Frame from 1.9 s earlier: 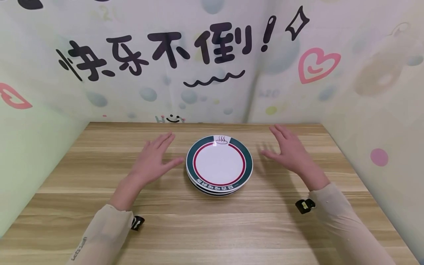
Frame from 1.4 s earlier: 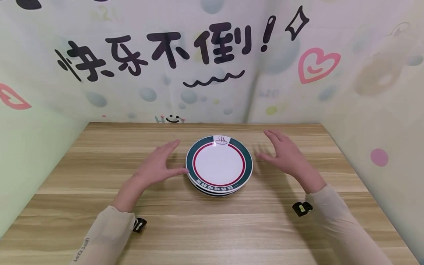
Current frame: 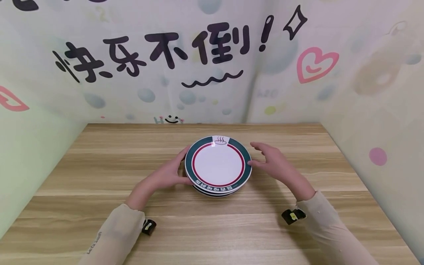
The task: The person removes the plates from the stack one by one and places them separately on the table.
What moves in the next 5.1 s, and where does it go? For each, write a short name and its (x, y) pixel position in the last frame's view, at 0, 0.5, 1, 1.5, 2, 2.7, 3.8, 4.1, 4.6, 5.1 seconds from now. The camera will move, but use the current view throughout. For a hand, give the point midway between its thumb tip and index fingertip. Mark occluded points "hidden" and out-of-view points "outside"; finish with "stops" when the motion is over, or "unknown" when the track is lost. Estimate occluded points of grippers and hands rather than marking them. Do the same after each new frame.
green-rimmed plate with red ring: (219, 163) (219, 163) (220, 163) (220, 163) (222, 163) (227, 162) (237, 150) (240, 148) (245, 143) (253, 140)
right hand: (249, 153) (246, 154) (247, 156) (246, 156) (249, 156) (255, 153) (266, 146) (268, 143) (273, 141) (280, 139)

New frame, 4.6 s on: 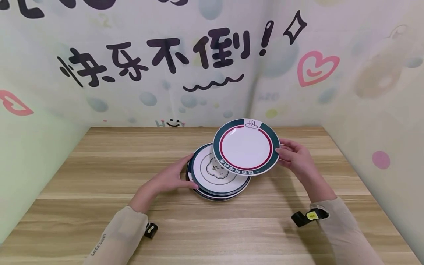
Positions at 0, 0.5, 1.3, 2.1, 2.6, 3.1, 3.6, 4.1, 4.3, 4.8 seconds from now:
green-rimmed plate with red ring: (246, 146) (254, 143) (263, 140) (267, 138) stops
right hand: (275, 144) (281, 142) (290, 141) (294, 141) (295, 141) (295, 141) (295, 142) (294, 143) stops

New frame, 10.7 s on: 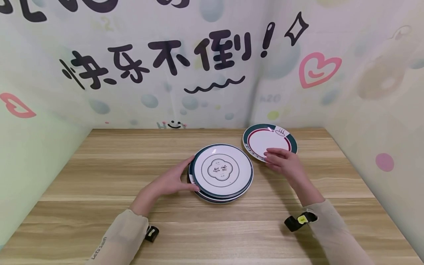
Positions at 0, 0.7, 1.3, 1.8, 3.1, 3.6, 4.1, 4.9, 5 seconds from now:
right hand: (267, 152) (258, 154) (253, 156) (251, 158) (247, 162) stops

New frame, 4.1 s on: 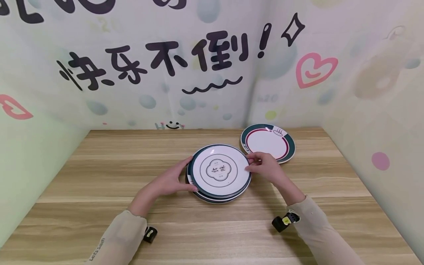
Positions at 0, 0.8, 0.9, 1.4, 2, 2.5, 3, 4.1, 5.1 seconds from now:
white plate with flower emblem: (219, 170) (222, 171) (222, 171) (224, 170) (228, 168) (232, 165) (237, 161) (251, 149) (265, 143)
right hand: (245, 163) (247, 163) (247, 163) (249, 161) (254, 159) (257, 156) (264, 153) (279, 146) (293, 144)

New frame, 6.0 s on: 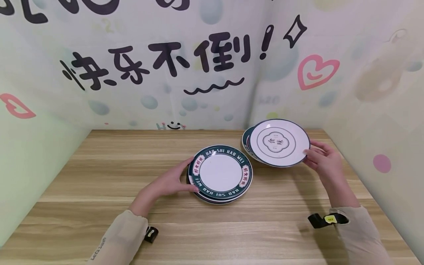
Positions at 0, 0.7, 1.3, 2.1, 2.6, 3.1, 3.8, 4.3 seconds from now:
white plate with flower emblem: (278, 143) (285, 141) (291, 141) (299, 139) (304, 139) (307, 139) (312, 139) (313, 139)
right hand: (304, 146) (312, 146) (316, 147) (325, 147) (328, 149) (331, 149) (334, 149) (336, 150)

